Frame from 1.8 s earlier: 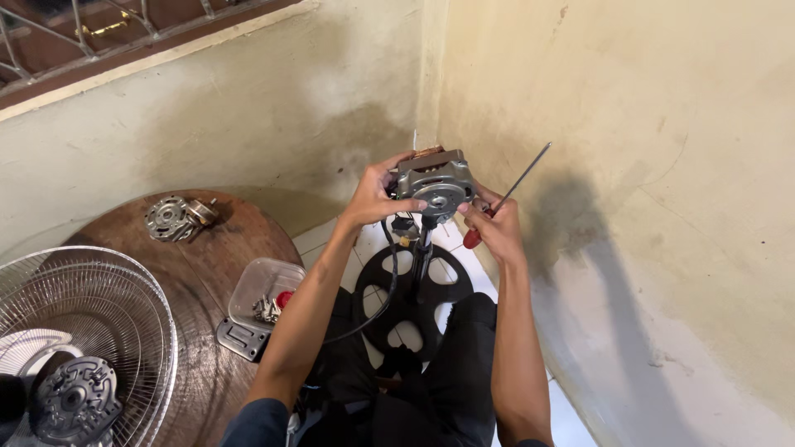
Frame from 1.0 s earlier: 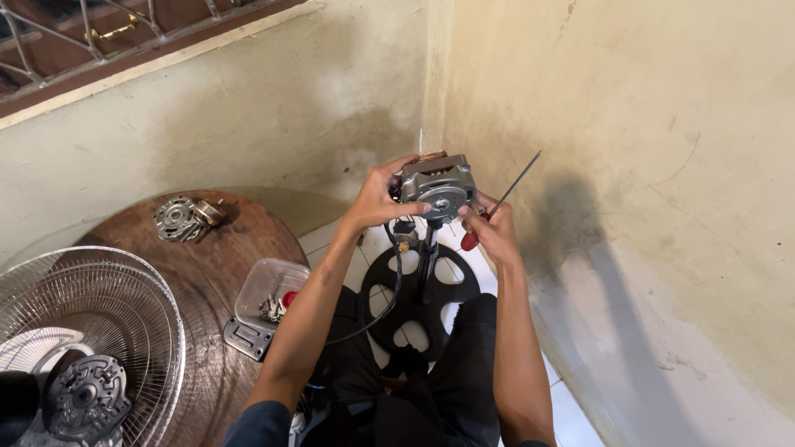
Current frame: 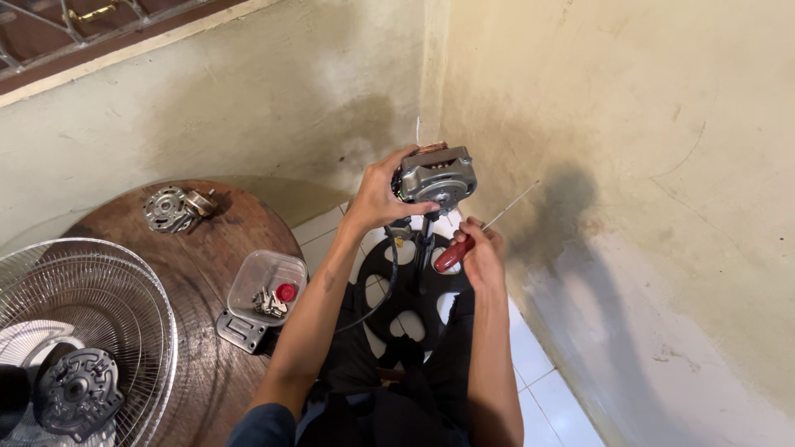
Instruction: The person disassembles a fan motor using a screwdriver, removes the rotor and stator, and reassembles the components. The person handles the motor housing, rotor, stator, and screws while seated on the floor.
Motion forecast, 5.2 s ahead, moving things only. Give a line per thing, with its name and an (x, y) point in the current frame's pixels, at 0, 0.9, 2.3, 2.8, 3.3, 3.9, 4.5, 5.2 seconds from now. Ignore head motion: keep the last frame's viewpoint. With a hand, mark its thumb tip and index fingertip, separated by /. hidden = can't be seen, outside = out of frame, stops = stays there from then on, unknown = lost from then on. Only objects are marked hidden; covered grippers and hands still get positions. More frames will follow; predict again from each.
red-handled screwdriver: (473, 238) (454, 244) (452, 236) (449, 230) (453, 255) (452, 252) (452, 241) (449, 241)
right hand: (465, 225)/(467, 220) (451, 240)/(452, 223) (458, 236)/(458, 220) (458, 229)/(450, 218) (454, 241)/(445, 231) (452, 233)/(444, 231) (452, 223)/(442, 215) (447, 220)/(442, 215)

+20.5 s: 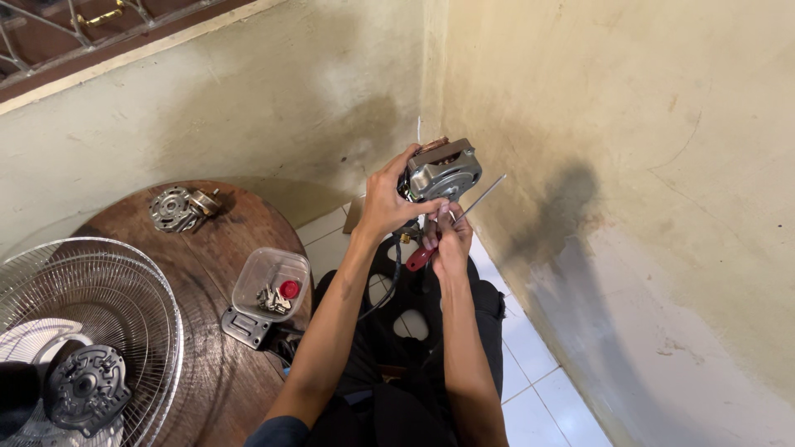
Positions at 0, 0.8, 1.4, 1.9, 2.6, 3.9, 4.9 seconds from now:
right hand: (446, 206)/(440, 209) (447, 203)/(439, 210) (446, 202)/(440, 207) (446, 206)/(439, 210) (445, 204)/(441, 208) (438, 238)/(431, 238) (439, 236)/(432, 234)

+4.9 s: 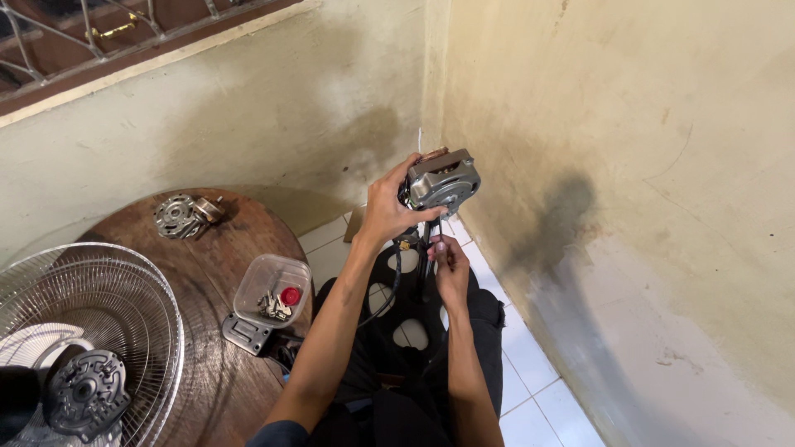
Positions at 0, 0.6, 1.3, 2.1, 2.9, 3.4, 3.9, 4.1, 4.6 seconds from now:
right hand: (438, 243)/(431, 241) (439, 243)/(432, 240) (438, 244)/(432, 236) (440, 228)/(440, 228) (439, 225)/(437, 225) (441, 224)/(434, 226) (443, 225)/(439, 231) stops

